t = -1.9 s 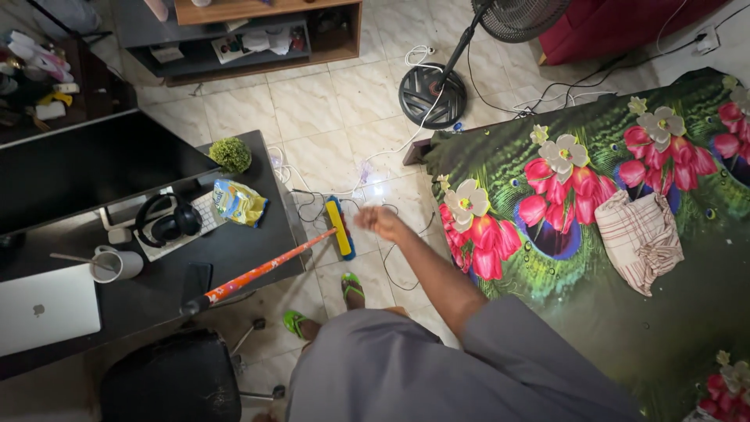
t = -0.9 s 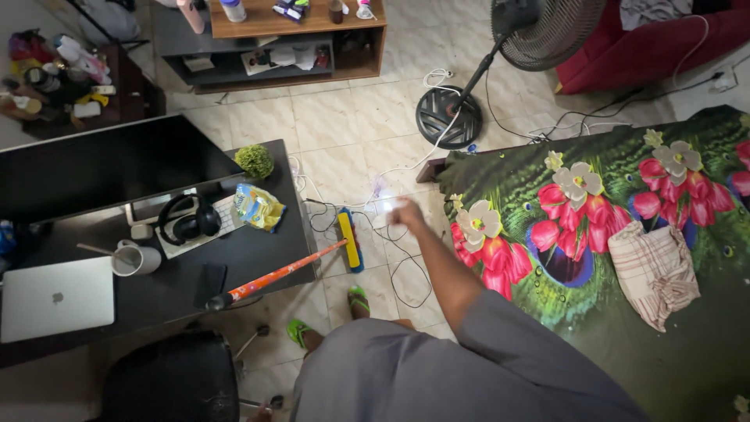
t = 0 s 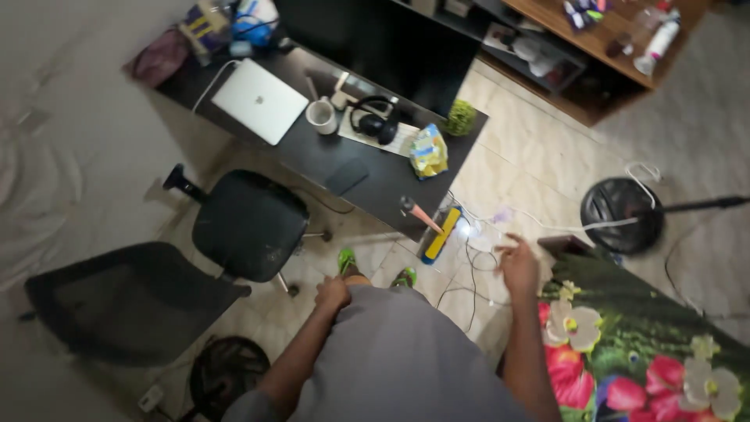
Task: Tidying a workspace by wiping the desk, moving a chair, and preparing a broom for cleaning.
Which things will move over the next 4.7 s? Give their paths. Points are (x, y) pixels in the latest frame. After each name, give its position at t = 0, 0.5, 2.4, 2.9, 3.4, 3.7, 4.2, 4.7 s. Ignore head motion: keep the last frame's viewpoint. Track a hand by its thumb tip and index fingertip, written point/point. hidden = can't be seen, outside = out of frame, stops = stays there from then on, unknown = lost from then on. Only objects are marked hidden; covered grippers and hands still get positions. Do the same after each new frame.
broom with orange handle and yellow-blue head: (429, 222) (429, 222) hidden (317, 46) (356, 115) (380, 158) (465, 247) (471, 326)
clear plastic bread bag with purple and yellow print: (205, 29) (205, 29) outside (81, 41) (173, 23) (192, 20) stops
left hand: (343, 288)/(341, 282) (328, 283)/(328, 286) (131, 8)/outside (76, 56)/(66, 54) (193, 36)/(166, 17) (228, 90)/(202, 70) (350, 189)/(365, 163) (474, 337)/(496, 326)
right hand: (499, 259)/(501, 236) (410, 217)/(431, 177) unknown

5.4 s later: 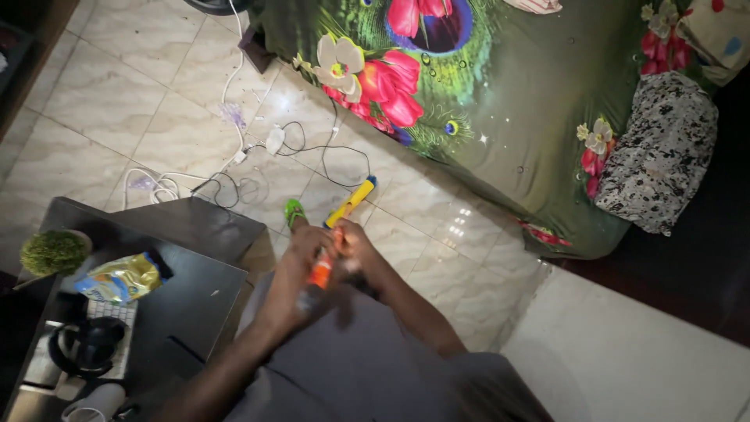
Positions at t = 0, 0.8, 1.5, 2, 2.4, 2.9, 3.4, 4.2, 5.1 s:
broom with orange handle and yellow-blue head: (335, 238) (394, 227) (260, 207) (405, 239) (281, 230) (294, 227) (347, 191) (318, 137) (354, 142)
left hand: (336, 271)/(335, 258) (363, 251)/(367, 238) (261, 302)/(260, 274) (359, 278)/(360, 272) (217, 280)/(223, 263) (250, 307)/(242, 303) (358, 246)/(351, 245) (284, 163)/(281, 155) (290, 143)/(285, 157)
right hand: (341, 231)/(338, 231) (372, 223)/(363, 225) (257, 214)/(259, 217) (391, 234)/(390, 240) (274, 237)/(268, 235) (276, 223)/(283, 223) (339, 194)/(345, 192) (308, 139)/(313, 140) (353, 157)/(355, 158)

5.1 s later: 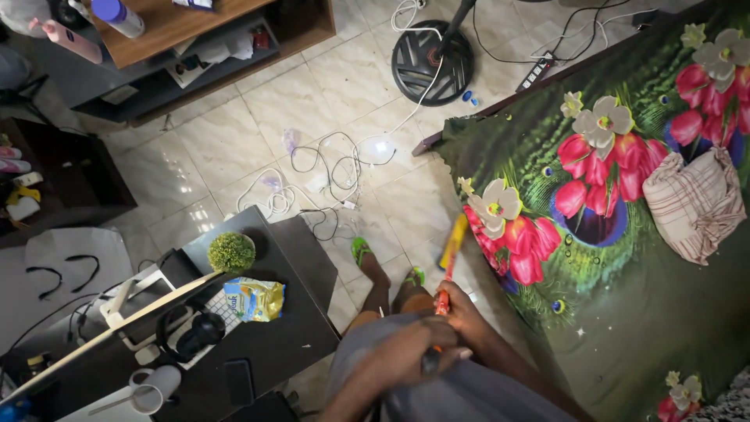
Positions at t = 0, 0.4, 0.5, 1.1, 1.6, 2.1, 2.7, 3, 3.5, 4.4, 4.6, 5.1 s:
broom with orange handle and yellow-blue head: (446, 281) (381, 231) (364, 211) (444, 210) (427, 164) (483, 191) (446, 218) (420, 202) (394, 29) (371, 40) (374, 5) (395, 108)
left hand: (461, 358)/(445, 357) (391, 300)/(390, 296) (386, 276)/(383, 274) (496, 294)/(499, 286) (587, 222)/(574, 212) (571, 179)/(561, 181) (460, 160)/(454, 165) (413, 155)/(419, 164) outside/(407, 3) (363, 23)/(368, 40) outside/(375, 7) (391, 77)/(391, 86)
right hand: (435, 286)/(436, 287) (373, 243)/(372, 242) (362, 224)/(358, 217) (434, 226)/(437, 230) (439, 182)/(420, 174) (531, 136)/(524, 159) (460, 64)/(440, 86) (417, 111)/(414, 114) outside outside outside outside/(433, 10)

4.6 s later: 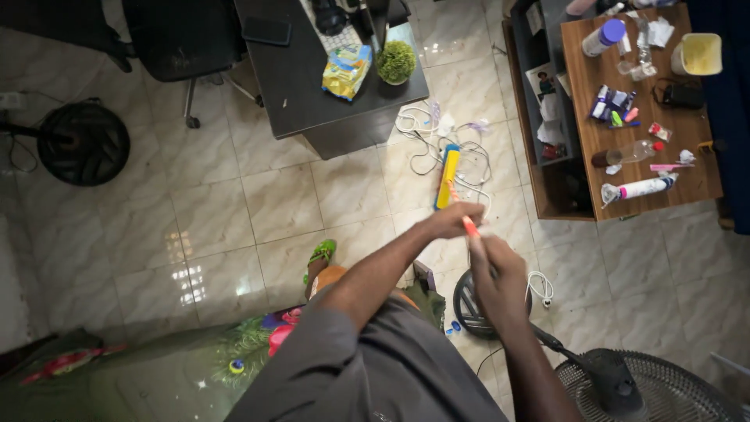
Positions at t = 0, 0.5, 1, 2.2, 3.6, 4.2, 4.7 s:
broom with orange handle and yellow-blue head: (462, 211) (382, 214) (449, 220) (375, 245) (226, 162) (272, 234) (213, 249)
left hand: (482, 225)/(469, 222) (416, 227)/(409, 225) (462, 231)/(452, 229) (419, 250)/(407, 251) (287, 181)/(279, 178) (316, 254)/(316, 250) (268, 251)/(257, 255)
right hand: (476, 244)/(477, 259) (462, 248)/(441, 257) (478, 256)/(472, 266) (434, 323)/(436, 328) (221, 209)/(229, 220) (255, 245)/(260, 266) (258, 246)/(254, 258)

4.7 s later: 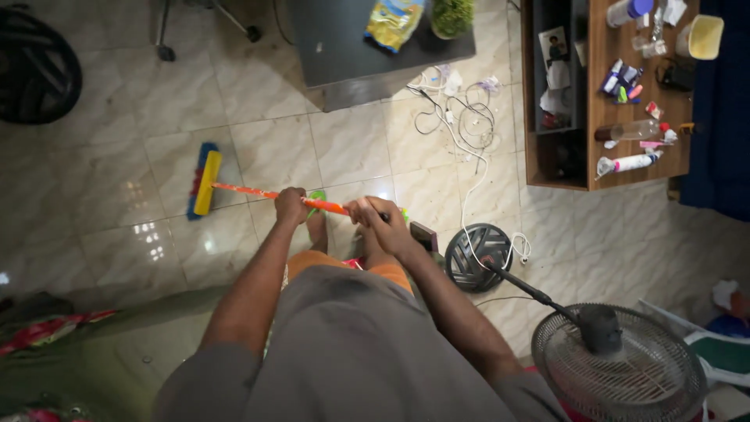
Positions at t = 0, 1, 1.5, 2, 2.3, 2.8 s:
broom with orange handle and yellow-blue head: (281, 196) (609, 168) (510, 151) (613, 170) (580, 154) (571, 203)
left hand: (321, 199)/(308, 202) (582, 198)/(571, 190) (492, 167)/(480, 169) (574, 190)/(555, 185) (527, 189)/(516, 182) (523, 216)/(519, 211)
right hand: (368, 203)/(356, 214) (726, 224)/(696, 237) (597, 178)/(578, 193) (685, 201)/(669, 207) (668, 250)/(650, 254) (636, 245)/(623, 247)

